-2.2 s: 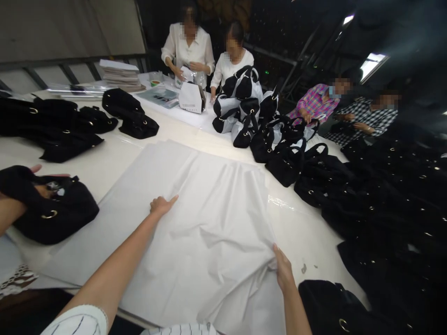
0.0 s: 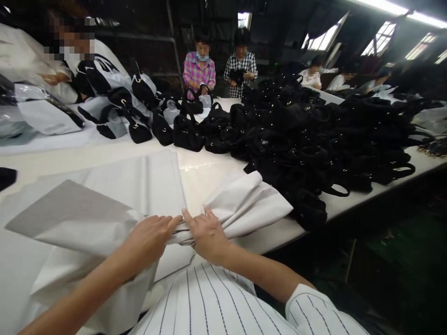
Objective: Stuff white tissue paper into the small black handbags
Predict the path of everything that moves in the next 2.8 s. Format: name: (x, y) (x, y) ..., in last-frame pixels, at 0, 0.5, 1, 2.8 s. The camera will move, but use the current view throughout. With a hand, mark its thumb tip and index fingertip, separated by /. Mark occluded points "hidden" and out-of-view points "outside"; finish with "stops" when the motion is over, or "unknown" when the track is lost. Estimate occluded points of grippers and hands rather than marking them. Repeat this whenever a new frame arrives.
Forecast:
white tissue paper sheet: (182, 230) (227, 264) (309, 278) (233, 223)
left hand: (159, 232)/(178, 226) (217, 275)/(240, 243) (303, 271)/(315, 248) unknown
right hand: (191, 239)/(183, 214) (263, 283)/(268, 283) unknown

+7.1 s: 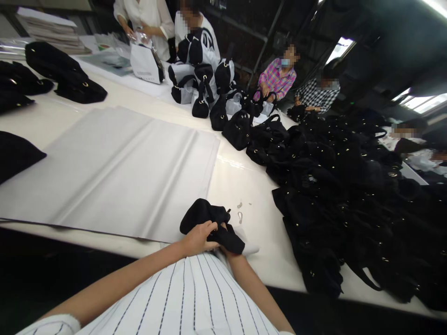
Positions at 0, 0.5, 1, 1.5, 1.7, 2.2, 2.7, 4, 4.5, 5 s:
white tissue paper sheet: hidden hidden hidden (242, 248) (245, 248) (242, 199) (217, 199) hidden hidden hidden
small black handbag: (208, 223) (209, 228) (203, 227) (203, 222) (206, 223) (210, 220) (213, 234) (221, 225) (223, 225) (212, 214)
left hand: (217, 241)/(217, 233) (193, 205)/(195, 213) (189, 214)/(193, 220) (189, 210)/(188, 205) (217, 212)/(220, 203) (208, 203)/(203, 198) (206, 213)/(206, 211) (219, 222)/(226, 213) (225, 230)/(233, 223) (203, 208)/(207, 196)

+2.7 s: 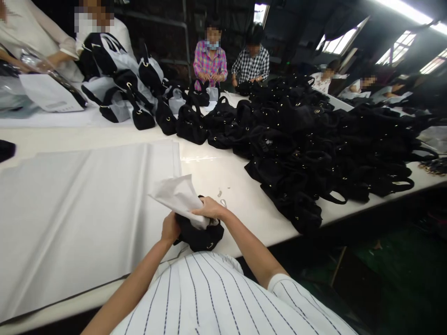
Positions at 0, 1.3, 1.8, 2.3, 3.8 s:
small black handbag: (200, 233) (202, 221) (203, 220) (190, 216) (190, 222)
left hand: (183, 218)/(184, 215) (197, 219)/(201, 208) (204, 224)/(210, 214) (178, 215)/(177, 202) (202, 221)/(207, 222)

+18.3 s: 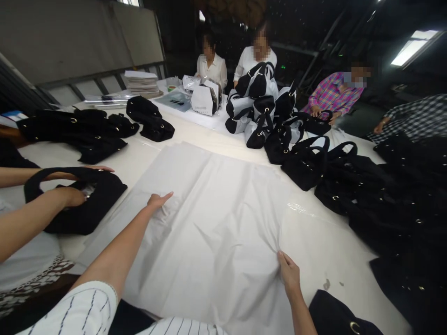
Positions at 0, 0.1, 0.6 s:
white tissue paper sheet: (213, 237) (216, 236) (230, 234)
left hand: (178, 194)/(169, 200) (185, 196)/(176, 203) (239, 234)/(239, 233)
right hand: (279, 250)/(277, 250) (271, 244)/(270, 247) (234, 228)/(232, 228)

